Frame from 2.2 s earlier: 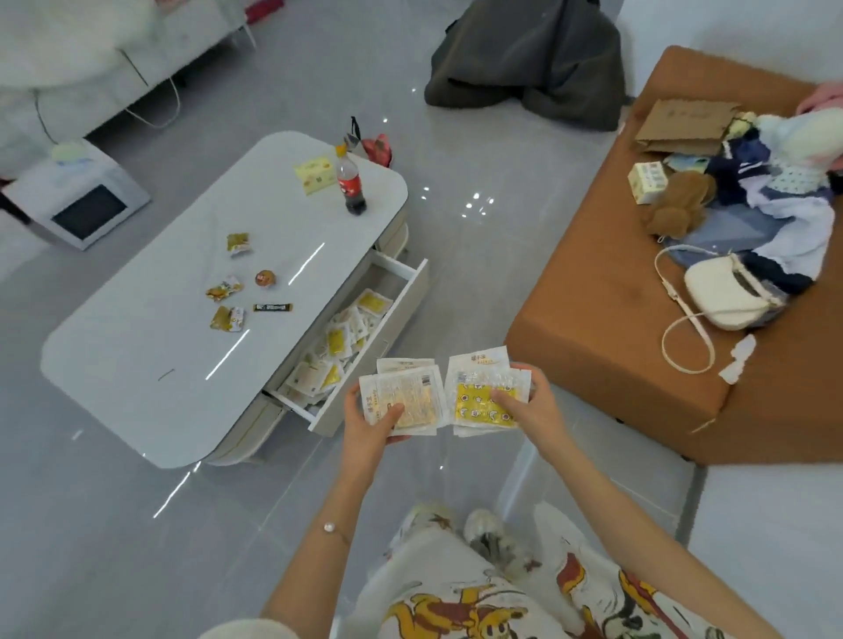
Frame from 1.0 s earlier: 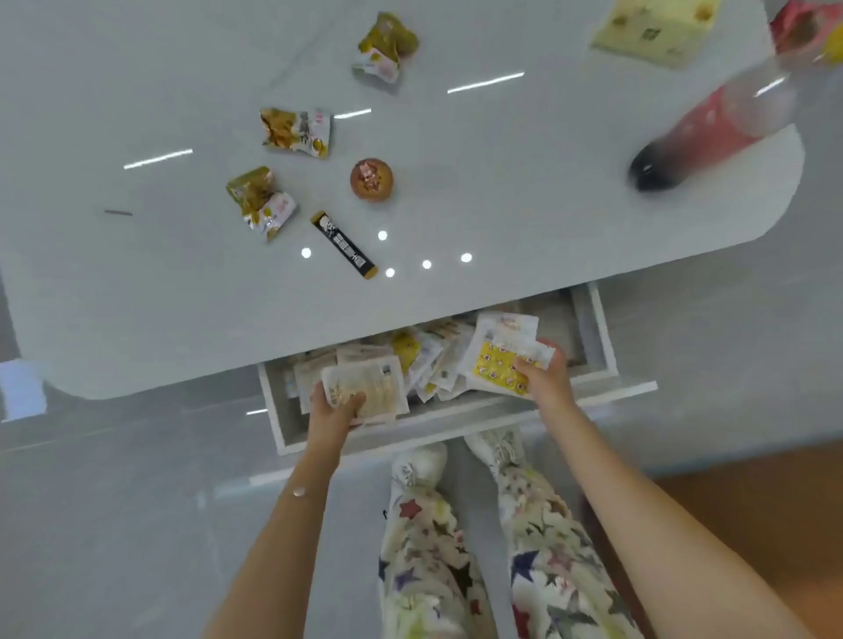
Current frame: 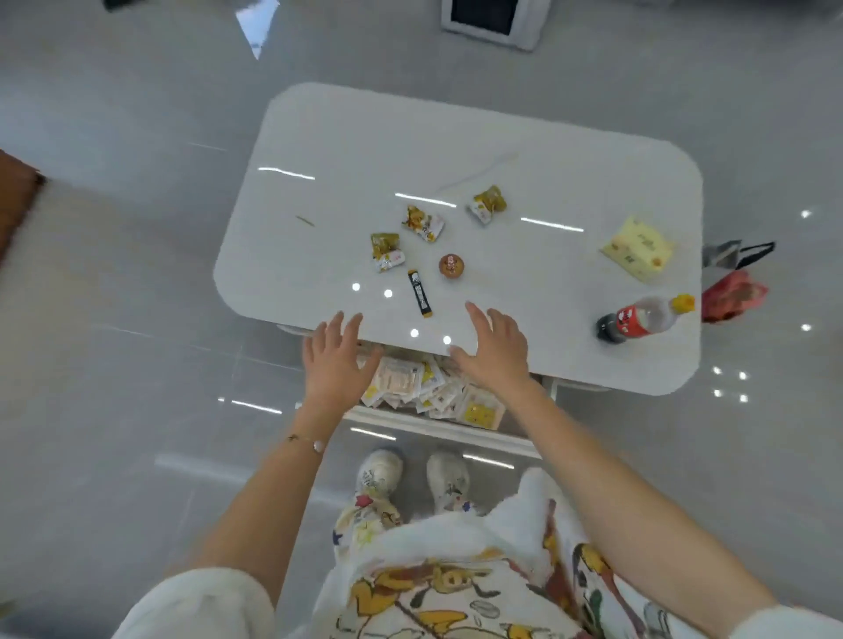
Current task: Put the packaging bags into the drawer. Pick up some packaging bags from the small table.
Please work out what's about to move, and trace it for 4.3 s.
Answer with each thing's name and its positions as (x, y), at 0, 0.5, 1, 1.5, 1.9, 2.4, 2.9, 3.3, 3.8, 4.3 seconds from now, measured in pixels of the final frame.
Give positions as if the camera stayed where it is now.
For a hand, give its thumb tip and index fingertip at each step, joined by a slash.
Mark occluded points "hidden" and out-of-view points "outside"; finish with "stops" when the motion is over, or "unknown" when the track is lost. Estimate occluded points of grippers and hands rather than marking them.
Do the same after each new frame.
left hand: (378, 345)/(356, 311) outside outside outside outside outside outside outside outside outside
right hand: (450, 342)/(472, 300) (13, 405)/outside outside outside outside outside outside outside outside outside

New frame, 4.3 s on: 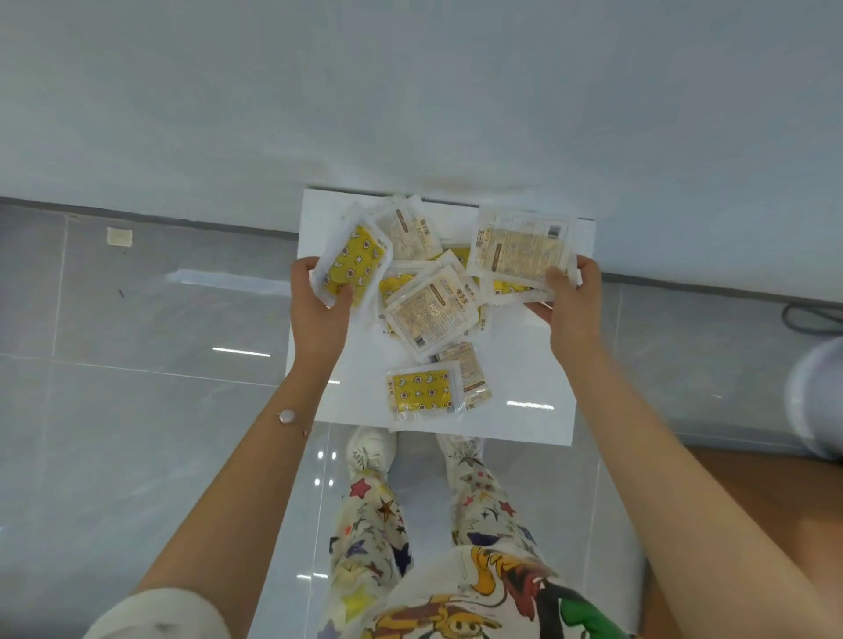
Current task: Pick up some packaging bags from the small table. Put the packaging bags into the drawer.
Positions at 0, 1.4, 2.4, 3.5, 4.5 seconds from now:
bunch of yellow patterned packets: (353, 261) hidden outside outside outside
bunch of beige and yellow packets: (522, 253) outside outside outside outside

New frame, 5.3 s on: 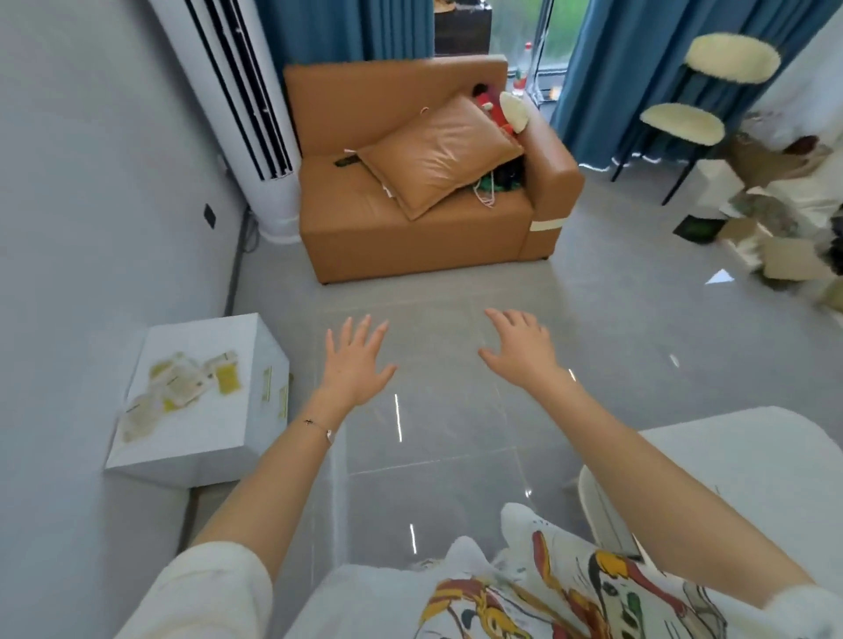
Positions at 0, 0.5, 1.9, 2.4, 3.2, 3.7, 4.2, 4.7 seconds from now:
bunch of white and beige packets: (140, 416) (140, 416) (140, 416) (140, 416) (138, 414) (141, 431) (174, 431) (130, 432)
bunch of yellow patterned packets: (162, 369) (162, 369) (162, 369) (162, 369) (156, 374) (159, 364) (155, 345) (112, 367)
left hand: (395, 360)/(383, 319) (296, 310)/(268, 286) (133, 373)/(99, 395) (183, 402)/(163, 424) (142, 420)/(133, 439) (145, 435)/(144, 443) (181, 429)/(180, 439) (138, 431)/(136, 439)
right hand: (480, 347)/(491, 307) (370, 276)/(367, 247) (148, 300)/(132, 291) (164, 360)/(156, 354) (163, 366)/(158, 362) (165, 358)/(170, 355) (164, 337)/(161, 332) (117, 358)/(108, 358)

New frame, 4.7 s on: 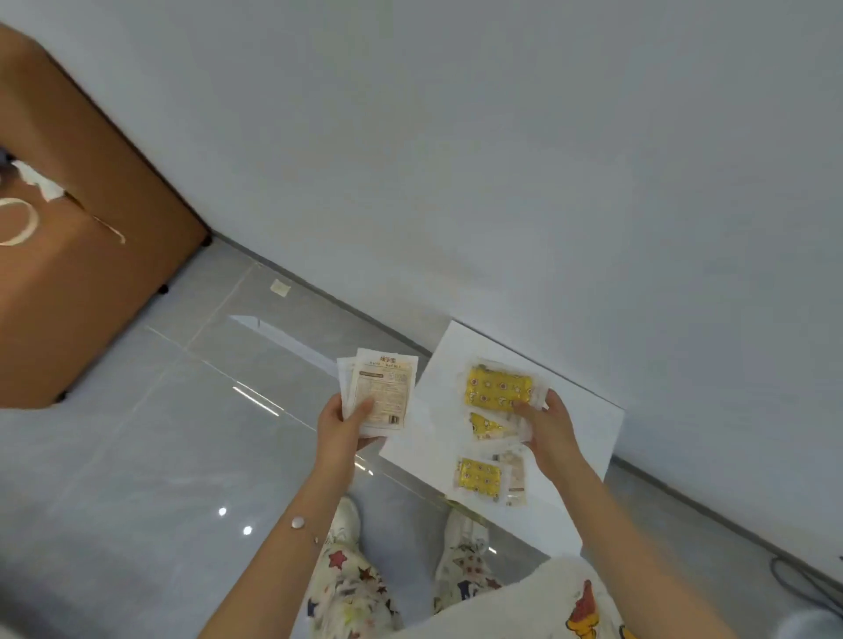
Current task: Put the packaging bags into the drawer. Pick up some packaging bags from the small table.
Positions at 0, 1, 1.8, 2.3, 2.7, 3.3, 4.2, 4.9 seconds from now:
bunch of white and beige packets: (379, 391) outside outside outside outside outside outside hidden
bunch of yellow patterned packets: (501, 395) outside outside outside outside outside outside hidden
left hand: (372, 402)/(368, 394) outside outside outside outside outside outside unknown
right hand: (514, 404)/(520, 393) outside outside outside outside outside outside unknown

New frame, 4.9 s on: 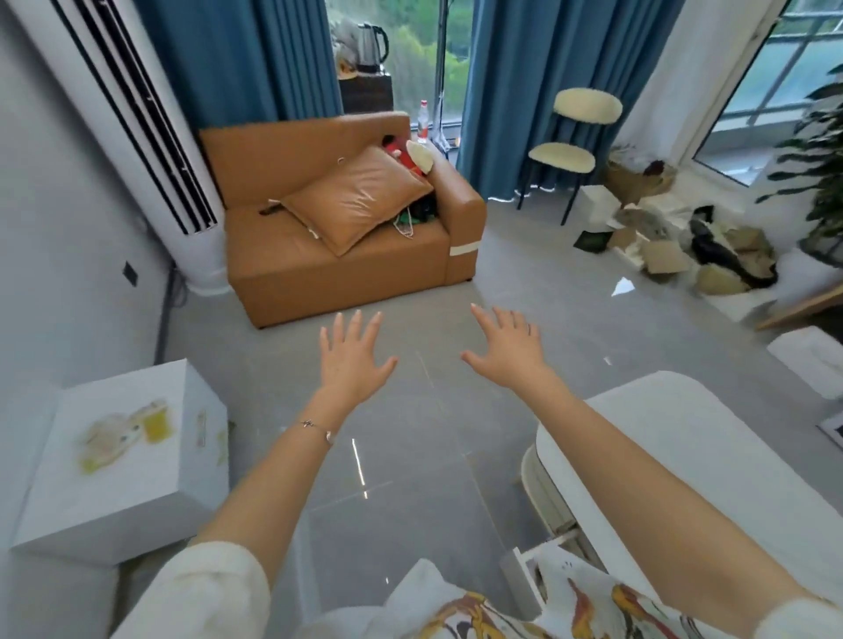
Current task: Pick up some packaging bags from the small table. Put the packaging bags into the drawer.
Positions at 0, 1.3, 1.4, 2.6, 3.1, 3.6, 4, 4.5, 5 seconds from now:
bunch of yellow patterned packets: hidden hidden hidden (84, 463) (84, 463) (97, 444) (95, 433) (81, 443) (67, 457)
bunch of beige and yellow packets: (112, 436) (112, 436) (112, 436) (112, 436) (105, 443) (127, 402) (141, 394) (129, 393) (85, 397)
left hand: (395, 353)/(377, 310) (179, 304)/(138, 309) (160, 309)/(114, 318) (88, 429)/(60, 457) (108, 450)/(75, 476) (105, 450)/(78, 468) (109, 441)/(62, 446) (84, 450)/(70, 458) (72, 461)/(64, 473)
right hand: (463, 348)/(476, 299) (212, 275)/(192, 249) (197, 285)/(174, 262) (94, 398)/(79, 386) (102, 432)/(87, 426) (120, 391)/(116, 390) (129, 384)/(127, 387) (116, 382)/(115, 385) (72, 386)/(66, 389)

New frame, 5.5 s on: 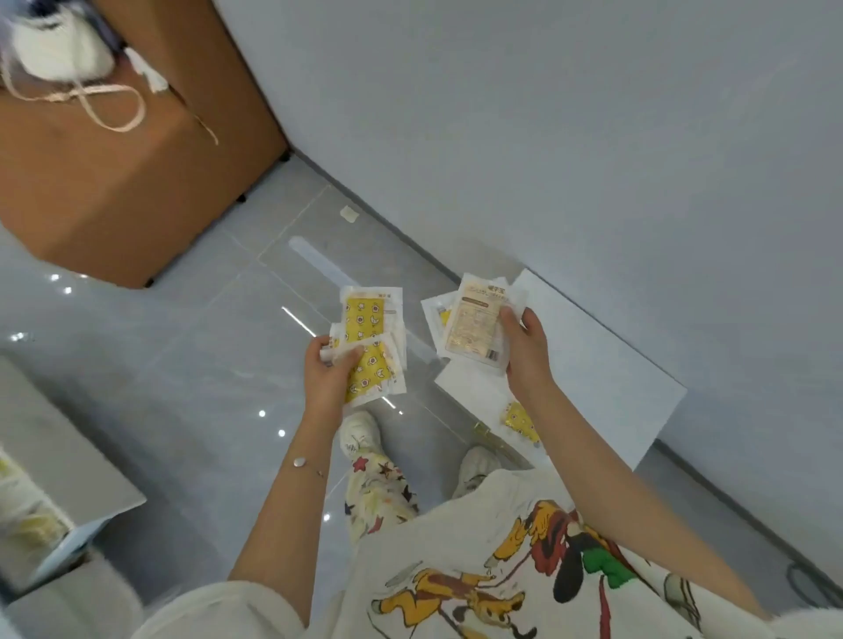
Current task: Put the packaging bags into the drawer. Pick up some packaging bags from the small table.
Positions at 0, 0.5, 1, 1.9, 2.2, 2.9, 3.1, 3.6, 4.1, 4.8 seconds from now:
bunch of yellow patterned packets: (370, 345) (33, 411) outside outside outside outside outside outside outside outside
bunch of beige and yellow packets: (473, 320) (182, 322) outside outside outside outside outside outside outside outside
left hand: (360, 349)/(342, 343) (9, 423)/outside outside outside outside outside outside outside outside outside
right hand: (501, 311)/(494, 308) (185, 293)/(178, 293) outside outside outside outside outside outside outside outside

